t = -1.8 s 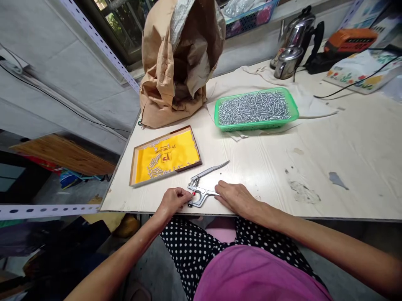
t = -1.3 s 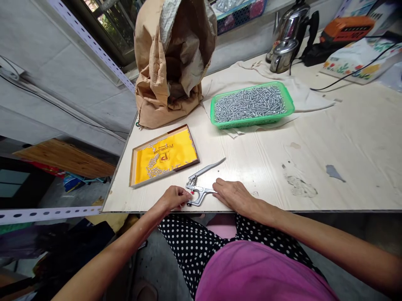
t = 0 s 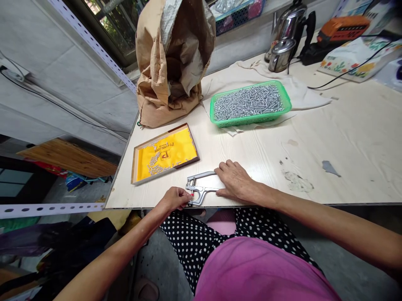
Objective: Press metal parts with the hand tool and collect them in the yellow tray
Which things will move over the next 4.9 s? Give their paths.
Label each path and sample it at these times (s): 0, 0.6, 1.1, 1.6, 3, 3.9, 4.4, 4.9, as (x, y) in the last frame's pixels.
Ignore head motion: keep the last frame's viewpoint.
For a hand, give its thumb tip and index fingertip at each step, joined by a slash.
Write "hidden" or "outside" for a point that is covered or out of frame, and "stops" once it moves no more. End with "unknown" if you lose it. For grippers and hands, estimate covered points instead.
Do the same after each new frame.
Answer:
silver hand press pliers: (200, 188) (212, 184) (204, 179) (198, 183) (201, 187) (199, 186) stops
small metal pin: hidden hidden hidden hidden hidden hidden (185, 183) (190, 193)
left hand: (196, 197)/(189, 203) (217, 192)/(217, 173) (221, 181)/(216, 182) (229, 200)/(228, 182) (161, 154)/(163, 153) (158, 149)/(161, 149) (186, 184)/(184, 184) (194, 192)/(190, 196)
right hand: (217, 190)/(218, 177) (224, 192)/(222, 177) (222, 180)/(223, 180) (223, 166)/(224, 164) (232, 89)/(233, 83) (214, 187)/(211, 188) (214, 186)/(214, 188) (214, 186)/(215, 187)

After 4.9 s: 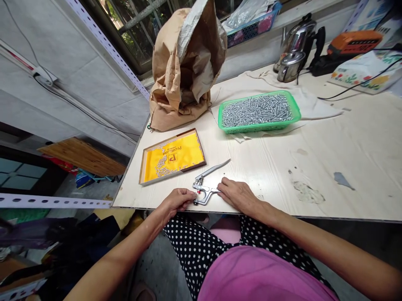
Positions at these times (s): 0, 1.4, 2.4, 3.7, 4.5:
silver hand press pliers: (205, 188) (206, 193) (217, 189) (204, 192) (207, 195)
left hand: (201, 195)/(196, 199) (203, 204)/(194, 205) (221, 198)/(221, 177) (243, 218)/(241, 197) (246, 226)/(239, 200)
right hand: (220, 191)/(221, 192) (224, 200)/(216, 170) (224, 197)/(222, 183) (229, 171)/(230, 171) (185, 197)/(187, 197)

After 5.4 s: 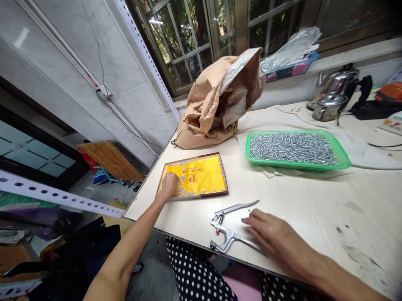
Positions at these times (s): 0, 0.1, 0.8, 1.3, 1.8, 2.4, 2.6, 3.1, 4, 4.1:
silver hand press pliers: (227, 231) (227, 232) (227, 230) (227, 229) (228, 229) (228, 230) (228, 229) (245, 231) (224, 218) (225, 219)
left hand: (177, 178)/(176, 181) (177, 178)/(177, 180) (221, 235)/(215, 235) (227, 240)/(214, 241) (228, 243)/(215, 242) (229, 242)/(215, 242) (222, 237)/(214, 240) (250, 244)/(254, 220) (261, 245)/(262, 230) (266, 255)/(267, 238)
right hand: (249, 225)/(243, 226) (244, 239)/(240, 239) (244, 239)/(246, 242) (243, 237)/(245, 241) (244, 239)/(245, 240) (248, 241)/(245, 213) (249, 240)/(244, 217) (258, 250)/(257, 224) (259, 216)/(259, 211) (260, 207)/(260, 206)

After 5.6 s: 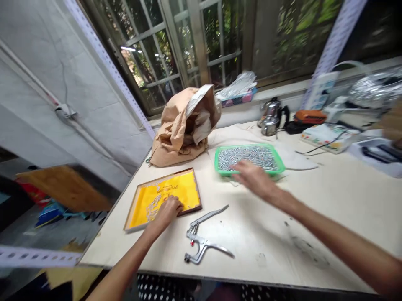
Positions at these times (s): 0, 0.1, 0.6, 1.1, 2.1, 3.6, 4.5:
silver hand press pliers: (200, 240) (200, 240) (203, 240) (201, 238) (201, 237) (198, 244) (215, 242)
small metal pin: hidden hidden hidden hidden (193, 243) (190, 257) hidden
left hand: (181, 206)/(181, 213) (180, 205)/(181, 210) (187, 224)/(188, 227) (179, 238)/(181, 241) (198, 241)/(193, 246) (195, 257)/(186, 265) (224, 248)/(222, 247)
right hand: (235, 175)/(230, 171) (228, 203)/(224, 201) (221, 247)/(221, 247) (221, 246)/(221, 247) (221, 244)/(220, 246) (223, 249)/(215, 229) (229, 255)/(227, 246)

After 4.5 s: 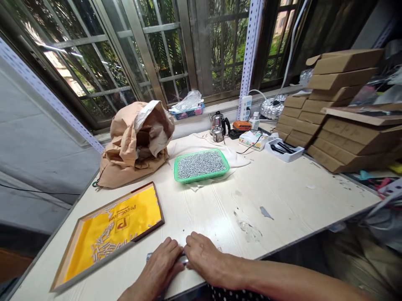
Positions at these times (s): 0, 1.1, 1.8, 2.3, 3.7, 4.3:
silver hand press pliers: (181, 258) (167, 274) (168, 275) (166, 275) stops
left hand: (185, 262)/(183, 262) (189, 300)/(196, 289) (90, 250)/(93, 258) (91, 249)/(94, 251) (151, 287)/outside (154, 288)/(145, 300)
right hand: (189, 267)/(188, 259) (144, 296)/(149, 295) (149, 261)/(144, 268) (177, 160)/(173, 161) (179, 275)/(178, 277) (180, 279)/(171, 234)

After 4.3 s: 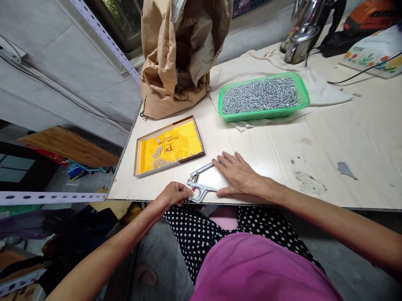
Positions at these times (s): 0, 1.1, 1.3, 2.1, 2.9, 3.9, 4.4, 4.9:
silver hand press pliers: (200, 186) (215, 182) (210, 179) (198, 180) (202, 185) stops
left hand: (198, 193)/(191, 197) (221, 190)/(222, 171) (228, 188)/(228, 178) (230, 196)/(230, 182) (194, 191)/(189, 194) (163, 139)/(165, 142) (191, 154)/(192, 158) (188, 174)/(188, 175)
right hand: (218, 193)/(212, 162) (228, 193)/(227, 175) (227, 188)/(228, 181) (231, 174)/(231, 172) (228, 157)/(227, 160) (228, 158)/(225, 162) (227, 157)/(226, 162) (217, 192)/(216, 193)

